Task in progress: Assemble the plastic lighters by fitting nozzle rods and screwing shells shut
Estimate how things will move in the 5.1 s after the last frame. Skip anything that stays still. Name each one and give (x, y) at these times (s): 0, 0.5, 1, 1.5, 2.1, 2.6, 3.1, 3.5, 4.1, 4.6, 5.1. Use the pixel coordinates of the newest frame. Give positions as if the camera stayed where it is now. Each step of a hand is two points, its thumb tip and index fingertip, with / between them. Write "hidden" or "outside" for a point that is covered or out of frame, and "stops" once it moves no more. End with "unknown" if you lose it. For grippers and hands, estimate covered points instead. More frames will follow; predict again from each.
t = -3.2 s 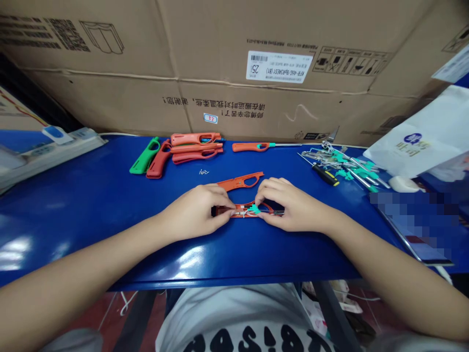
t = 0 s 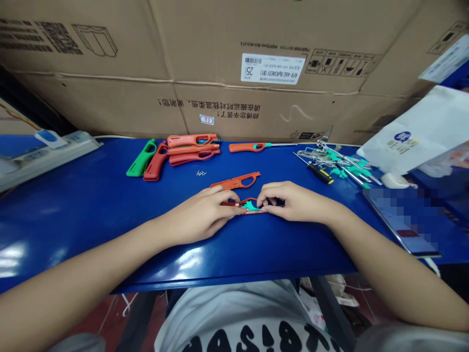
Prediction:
orange lighter shell half: (236, 182) (236, 182) (237, 183) (241, 187) (240, 207) (241, 207) (242, 208) (241, 208) (241, 207) (243, 205) (242, 199)
left hand: (232, 215)/(250, 213) (232, 215)/(250, 213) (226, 195)/(231, 192) (226, 198)/(234, 186) (223, 215)/(229, 206) (227, 217)/(231, 206) (225, 217)/(230, 206) (224, 217)/(232, 206) (224, 218)/(232, 208) (232, 215)/(228, 215) (230, 209)/(223, 210)
right hand: (265, 208)/(259, 210) (264, 211)/(263, 212) (267, 184)/(250, 182) (259, 181)/(264, 183) (254, 217)/(243, 202) (256, 215)/(246, 203) (255, 217)/(246, 205) (255, 218)/(246, 205) (257, 216)/(246, 204) (254, 215)/(256, 213) (259, 208)/(261, 205)

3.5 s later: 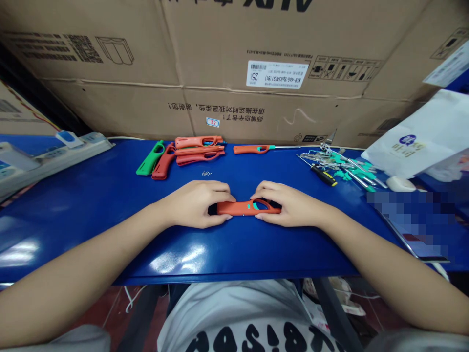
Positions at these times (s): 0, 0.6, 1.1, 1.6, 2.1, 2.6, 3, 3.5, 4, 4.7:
orange lighter body with metal nozzle rod: (245, 212) (245, 212) (246, 209) (245, 201) (246, 195) (246, 208) (243, 209) (240, 196) (235, 189) (237, 190)
orange lighter shell half: (245, 207) (245, 207) (246, 205) (245, 198) (246, 198) (246, 210) (243, 210) (240, 197) (235, 191) (237, 191)
left hand: (228, 216)/(236, 206) (228, 216)/(236, 207) (236, 213)/(232, 213) (234, 207)/(227, 208) (240, 196)/(233, 205) (242, 220)/(246, 215) (239, 217)/(244, 211) (232, 206)/(238, 200) (224, 198)/(229, 190) (231, 202)/(236, 193)
right hand: (258, 217)/(250, 205) (260, 215)/(249, 203) (257, 214)/(259, 213) (262, 207)/(264, 205) (266, 195)/(261, 191) (253, 213)/(247, 207) (250, 218)/(246, 210) (260, 206)/(268, 204) (279, 197)/(277, 188) (269, 194)/(264, 192)

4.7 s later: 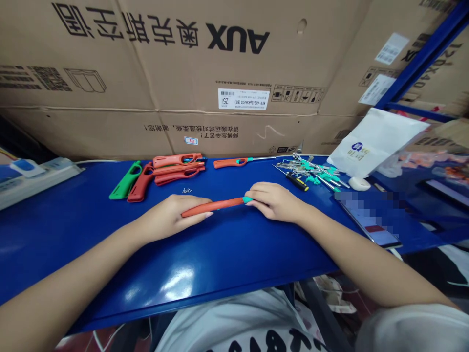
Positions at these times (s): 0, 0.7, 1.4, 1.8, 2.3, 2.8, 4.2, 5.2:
orange lighter body with metal nozzle rod: (218, 205) (221, 208) (231, 212) (232, 212) (236, 213) (239, 221) (245, 221) (245, 221)
orange lighter shell half: (218, 206) (221, 210) (231, 215) (232, 215) (236, 215) (239, 224) (245, 224) (245, 224)
black and yellow screwdriver: (294, 180) (294, 180) (292, 177) (291, 175) (270, 165) (222, 197) (232, 167) (266, 166)
small silver screw: hidden hidden hidden hidden hidden hidden (191, 177) (233, 176)
left hand: (211, 218)/(217, 208) (212, 222)/(219, 211) (214, 223)/(218, 212) (213, 223)/(217, 212) (220, 227)/(224, 212) (226, 236)/(228, 220) (230, 245)/(233, 219) (226, 193)/(232, 192)
right hand: (247, 205)/(244, 204) (251, 206)/(248, 205) (256, 210)/(261, 204) (289, 180)/(301, 172) (269, 172)/(273, 176) (226, 200)/(230, 203) (247, 158)/(257, 171) (272, 155)/(277, 166)

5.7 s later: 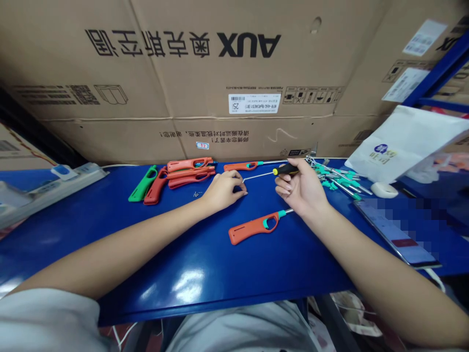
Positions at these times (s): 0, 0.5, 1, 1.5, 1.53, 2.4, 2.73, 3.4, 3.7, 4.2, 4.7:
black and yellow screwdriver: (280, 171) (276, 175) (275, 177) (271, 185) (270, 185) (266, 192) (266, 197) (263, 201) (262, 201) (259, 196) (256, 204)
small silver screw: (242, 184) (241, 188) (241, 189) (238, 210) (236, 209) (228, 221) (229, 224) (229, 226) (230, 227) (226, 232) hidden
left hand: (245, 192)/(245, 192) (203, 189)/(203, 194) (197, 190)/(198, 192) (237, 225)/(235, 215) (236, 224)/(234, 214) (232, 224)/(231, 226) (233, 226)/(231, 228) (234, 228)/(232, 231) (236, 229)/(234, 231) (240, 242)/(246, 223) (236, 243)/(246, 225)
right hand: (286, 160)/(293, 170) (282, 162)/(287, 173) (279, 166)/(284, 175) (275, 165)/(278, 177) (274, 166)/(277, 177) (270, 174)/(274, 186) (270, 178)/(270, 191) (259, 191)/(261, 196) (256, 194)/(256, 200) (252, 193)/(260, 171) (243, 219)/(256, 176)

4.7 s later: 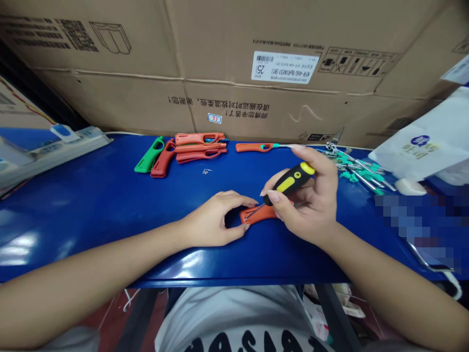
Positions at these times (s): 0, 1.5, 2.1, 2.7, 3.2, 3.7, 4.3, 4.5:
black and yellow screwdriver: (284, 185) (276, 185) (276, 183) (276, 187) (278, 188) (270, 186) (260, 178) (262, 178)
right hand: (266, 201)/(288, 151) (258, 202)/(268, 158) (268, 197)/(272, 157) (259, 201)/(266, 160) (270, 194)/(271, 157) (285, 192)/(268, 154) (250, 187)/(249, 171) (267, 175)/(244, 153)

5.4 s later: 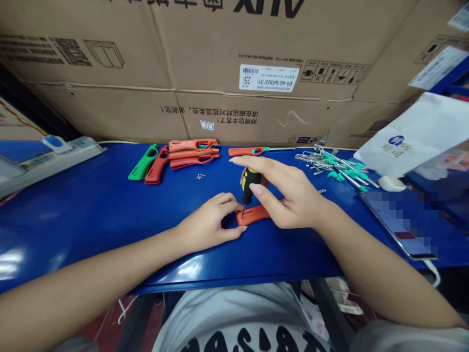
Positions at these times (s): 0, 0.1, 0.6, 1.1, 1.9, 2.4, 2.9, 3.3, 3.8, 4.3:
left hand: (245, 228)/(246, 216) (243, 227)/(245, 216) (244, 229)/(245, 216) (243, 228)/(245, 216) (244, 228)/(245, 217) (246, 227)/(245, 216) (245, 228)/(245, 217) (243, 228)/(245, 217) (244, 228)/(241, 219) (243, 229)/(236, 221)
right hand: (254, 189)/(230, 165) (244, 195)/(234, 171) (246, 193)/(241, 173) (251, 191)/(238, 171) (248, 191)/(237, 173) (258, 186)/(236, 172) (257, 191)/(234, 169) (254, 197)/(236, 178) (241, 206)/(230, 182) (243, 199)/(234, 181)

